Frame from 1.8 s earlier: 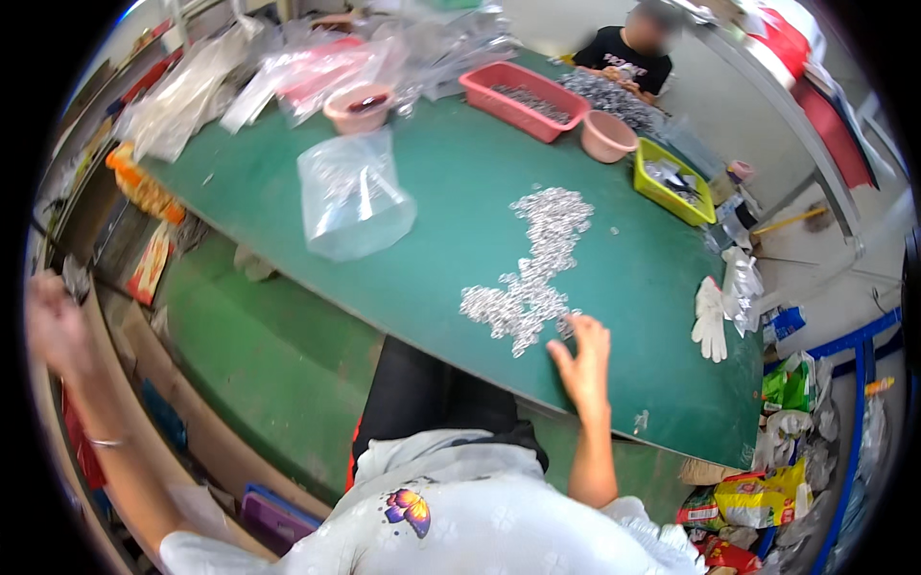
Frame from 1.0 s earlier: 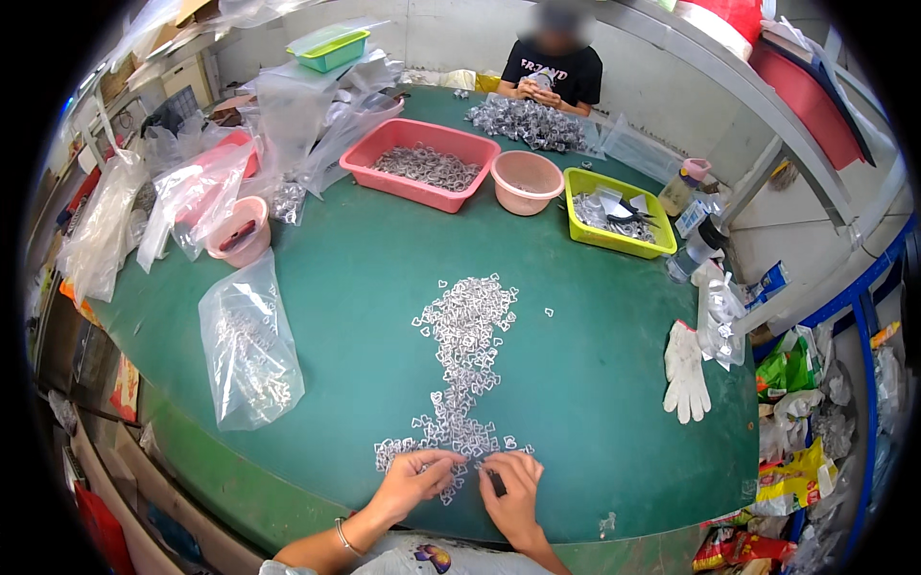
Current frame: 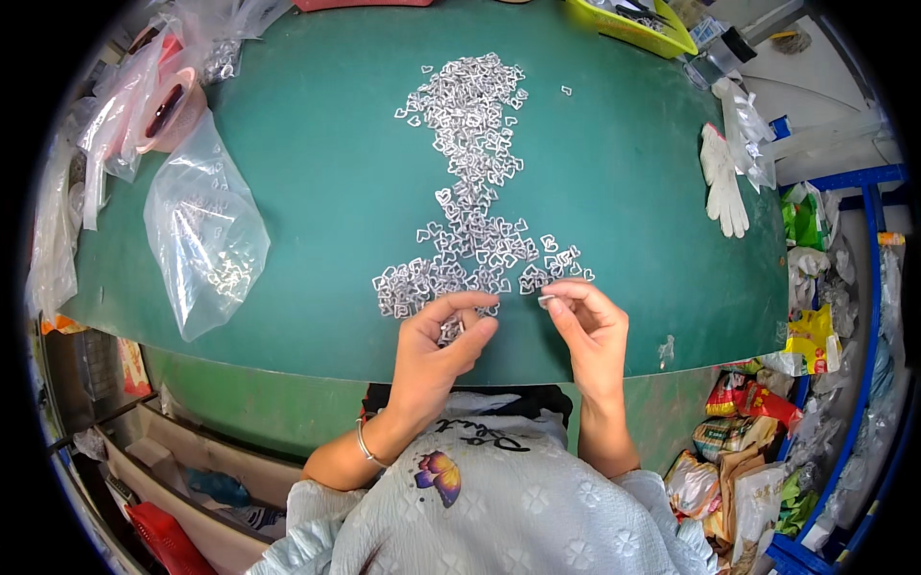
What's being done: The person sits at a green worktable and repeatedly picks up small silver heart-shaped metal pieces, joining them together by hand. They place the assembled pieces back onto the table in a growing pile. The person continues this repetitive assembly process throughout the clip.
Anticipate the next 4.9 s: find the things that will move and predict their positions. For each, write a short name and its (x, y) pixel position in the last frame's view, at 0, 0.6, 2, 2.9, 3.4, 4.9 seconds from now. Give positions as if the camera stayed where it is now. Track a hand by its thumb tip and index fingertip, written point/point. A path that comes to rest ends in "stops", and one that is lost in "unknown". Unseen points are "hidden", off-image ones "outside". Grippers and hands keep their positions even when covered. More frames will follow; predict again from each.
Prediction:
bunch of silver metal hearts: (452, 329) (471, 352) (488, 369) (484, 371) (479, 356) (480, 361)
silver metal heart: (547, 299) (530, 345) hidden hidden hidden hidden
silver metal heart: hidden hidden hidden hidden (543, 338) (524, 358)
left hand: (492, 326)/(497, 305) (520, 348)/(524, 333) (497, 332)/(528, 337) (498, 338)/(520, 332) (525, 361)/(527, 331) (517, 350)/(525, 367)
right hand: (550, 305)/(548, 291) (529, 353)/(537, 329) (544, 288)/(548, 280) (562, 288)/(566, 282) (548, 335)/(547, 329) (519, 364)/(528, 353)

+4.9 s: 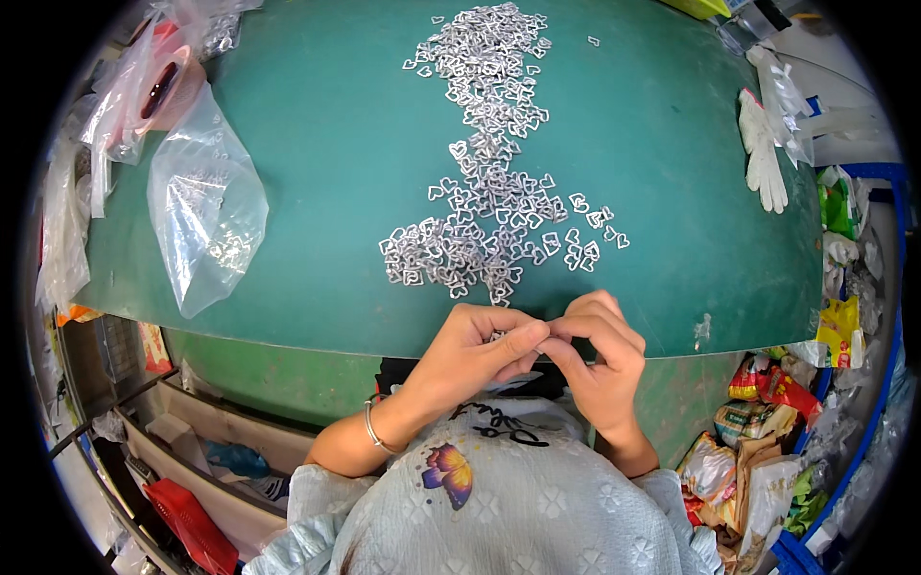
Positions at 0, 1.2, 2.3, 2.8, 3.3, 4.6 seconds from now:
bunch of silver metal hearts: (498, 336) (498, 336) (518, 349) (508, 336) (501, 340) (511, 341)
silver metal heart: hidden (561, 325) (552, 348) hidden hidden hidden
silver metal heart: (587, 264) (587, 264) (587, 264) (599, 282) (563, 329) (552, 348)
left hand: (540, 325)/(549, 343) (549, 341)/(558, 309) (554, 359)/(559, 360) (546, 333)/(560, 343) (557, 346)/(561, 317) (543, 342)/(549, 363)
right hand: (542, 340)/(553, 329) (571, 328)/(567, 329) (600, 283)/(613, 268) (604, 282)/(602, 280) (570, 324)/(570, 329) (597, 296)/(602, 288)

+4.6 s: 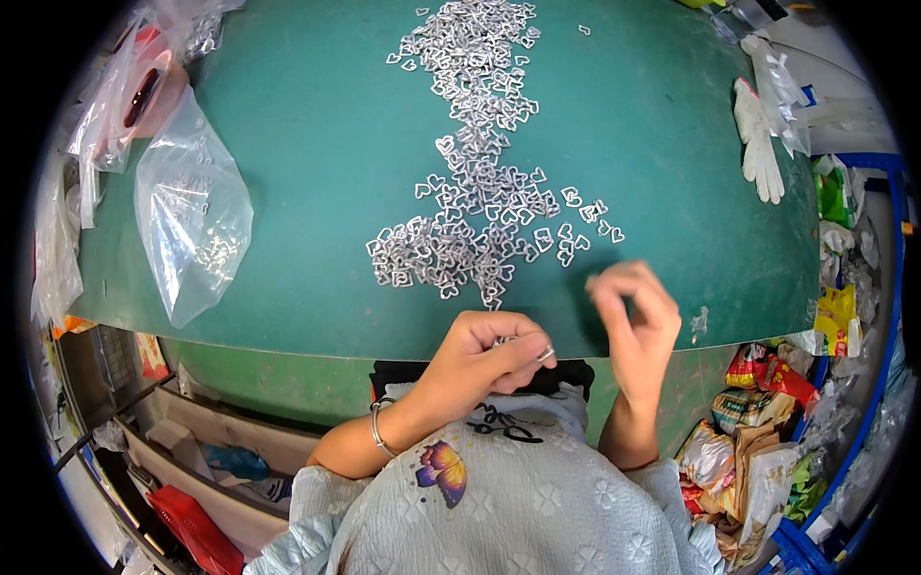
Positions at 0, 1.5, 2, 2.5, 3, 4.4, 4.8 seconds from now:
bunch of silver metal hearts: (504, 342) (495, 337) (505, 379) (494, 327) (489, 337) (497, 342) (496, 362)
silver metal heart: (581, 243) (551, 331) hidden hidden hidden hidden hidden
silver metal heart: (566, 246) (566, 246) (566, 246) (569, 300) (552, 324) (554, 336) (517, 360)
left hand: (537, 343)/(543, 364) (543, 340)/(544, 334) (528, 357)/(537, 379) (543, 329)/(549, 307) (541, 339)/(547, 307) (540, 338)/(543, 341) (510, 339)/(516, 363)
right hand: (591, 293)/(597, 286) (554, 334)/(560, 323) (573, 265)/(586, 249) (576, 298)/(576, 289) (552, 338)/(560, 315) (554, 337)/(559, 326) (580, 276)/(593, 252)

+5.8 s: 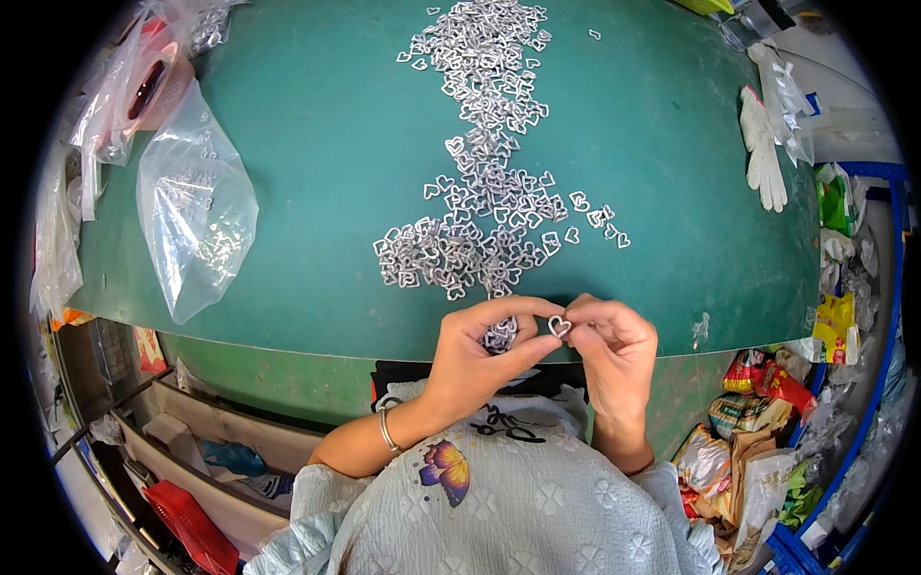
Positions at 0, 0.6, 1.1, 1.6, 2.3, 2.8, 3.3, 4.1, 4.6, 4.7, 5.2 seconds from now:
bunch of silver metal hearts: (499, 335) (506, 349) (502, 343) (502, 343) (490, 354) (493, 331) (499, 341) (494, 334) (494, 334) (494, 334) (504, 339)
silver metal heart: (558, 328) (556, 340) (559, 333) (543, 341) hidden hidden hidden hidden hidden hidden hidden
silver metal heart: hidden hidden hidden hidden (563, 272) (553, 326) (558, 338) (551, 331) (552, 324) (553, 324) (565, 337)
left hand: (550, 345)/(554, 315) (556, 360)/(557, 344) (555, 353)/(548, 337) (539, 361)/(548, 332) (513, 303)/(525, 340) (537, 343)/(544, 307) (544, 351)/(551, 328) (533, 331)/(538, 335) (537, 328)/(546, 327) (537, 329)/(547, 329) (546, 340)/(552, 343)
right hand: (567, 332)/(568, 313) (562, 342)/(563, 331) (571, 330)/(560, 334) (579, 312)/(581, 302) (574, 280)/(581, 269) (564, 324)/(556, 324) (561, 332)/(561, 333) (552, 340)/(554, 325) (556, 329)/(556, 312) (556, 330)/(557, 316) (574, 327)/(571, 334)

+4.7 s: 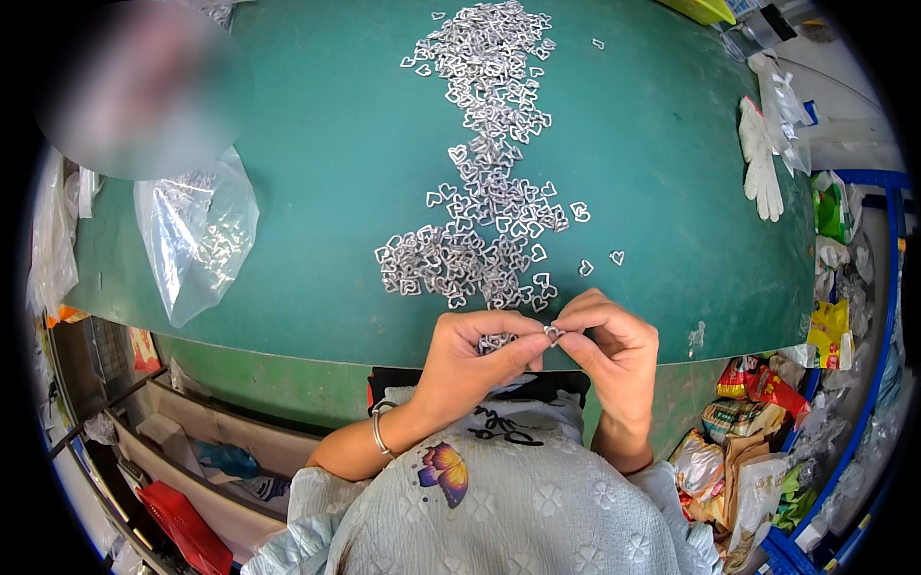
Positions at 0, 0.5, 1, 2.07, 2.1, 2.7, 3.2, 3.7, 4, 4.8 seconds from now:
bunch of silver metal hearts: (495, 342) (504, 348) (539, 367) (532, 363) (532, 363) (530, 359) (532, 354) (529, 347) (529, 345) (519, 350)
silver metal heart: (553, 333) (565, 346) (607, 375) (596, 373) (596, 373) (589, 366) (589, 356) (588, 331) (588, 341) (621, 295)
left hand: (537, 338)/(547, 338) (546, 349)/(552, 351) (580, 378)/(592, 376) (575, 370)/(586, 373) (576, 371)/(585, 373) (572, 364)/(582, 368) (572, 357)/(579, 362) (567, 343)/(580, 340) (569, 346)/(579, 339) (561, 351)/(568, 347)
right hand: (556, 339)/(557, 325) (574, 337)/(571, 343) (613, 354)/(614, 369) (581, 387)/(600, 356) (580, 386)/(599, 355) (579, 377)/(592, 351) (581, 367)/(594, 342) (583, 342)/(597, 323) (582, 351)/(598, 333) (623, 302)/(639, 286)

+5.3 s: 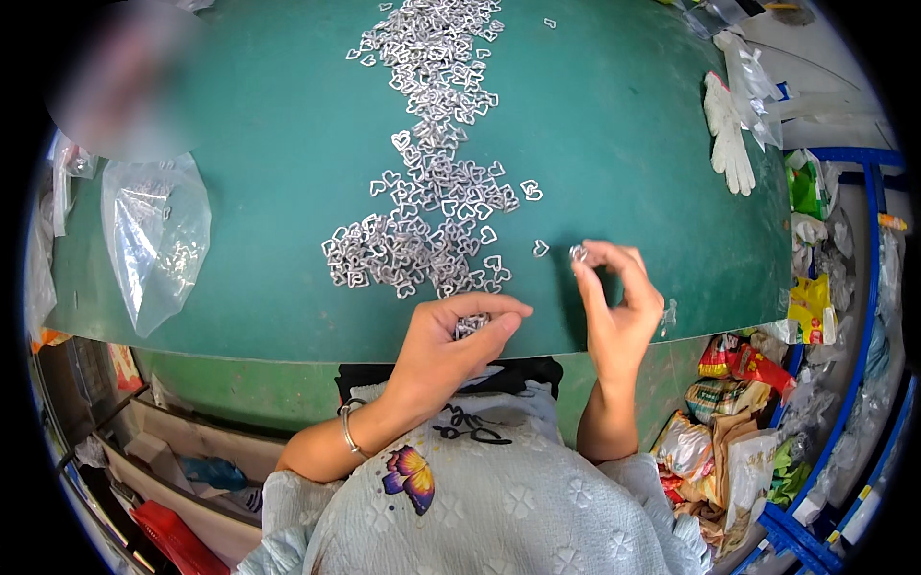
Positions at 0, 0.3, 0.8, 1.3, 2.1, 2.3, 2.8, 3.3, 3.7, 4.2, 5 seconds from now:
bunch of silver metal hearts: (472, 326) (474, 327) (478, 341) (474, 339) (457, 326) (460, 329) (441, 317) (459, 334) (458, 340) (465, 343) (468, 357)
silver metal heart: (577, 253) (549, 316) (548, 338) (541, 338) hidden hidden hidden (563, 242) stops
silver metal heart: (531, 191) (531, 191) (531, 191) (531, 191) (531, 191) (531, 192) (533, 254) (525, 329) (520, 346) (530, 348) (524, 359)
left hand: (514, 323)/(526, 316) (520, 326)/(527, 316) (530, 346)/(535, 335) (520, 339)/(528, 342) (494, 316)/(517, 319) (495, 322)/(518, 323) (482, 310)/(497, 301) (507, 333)/(517, 325) (504, 337)/(518, 341) (511, 345)/(526, 346) (522, 361)/(530, 370)
right hand: (574, 269)/(588, 249) (543, 329)/(558, 301) (543, 349)/(555, 317) (536, 349)/(547, 320) (561, 226)/(572, 198) (537, 204)/(544, 180) (540, 269)/(537, 239) (528, 342)/(523, 305) (523, 358)/(519, 324) (531, 360)/(527, 328) (524, 363)/(529, 354)

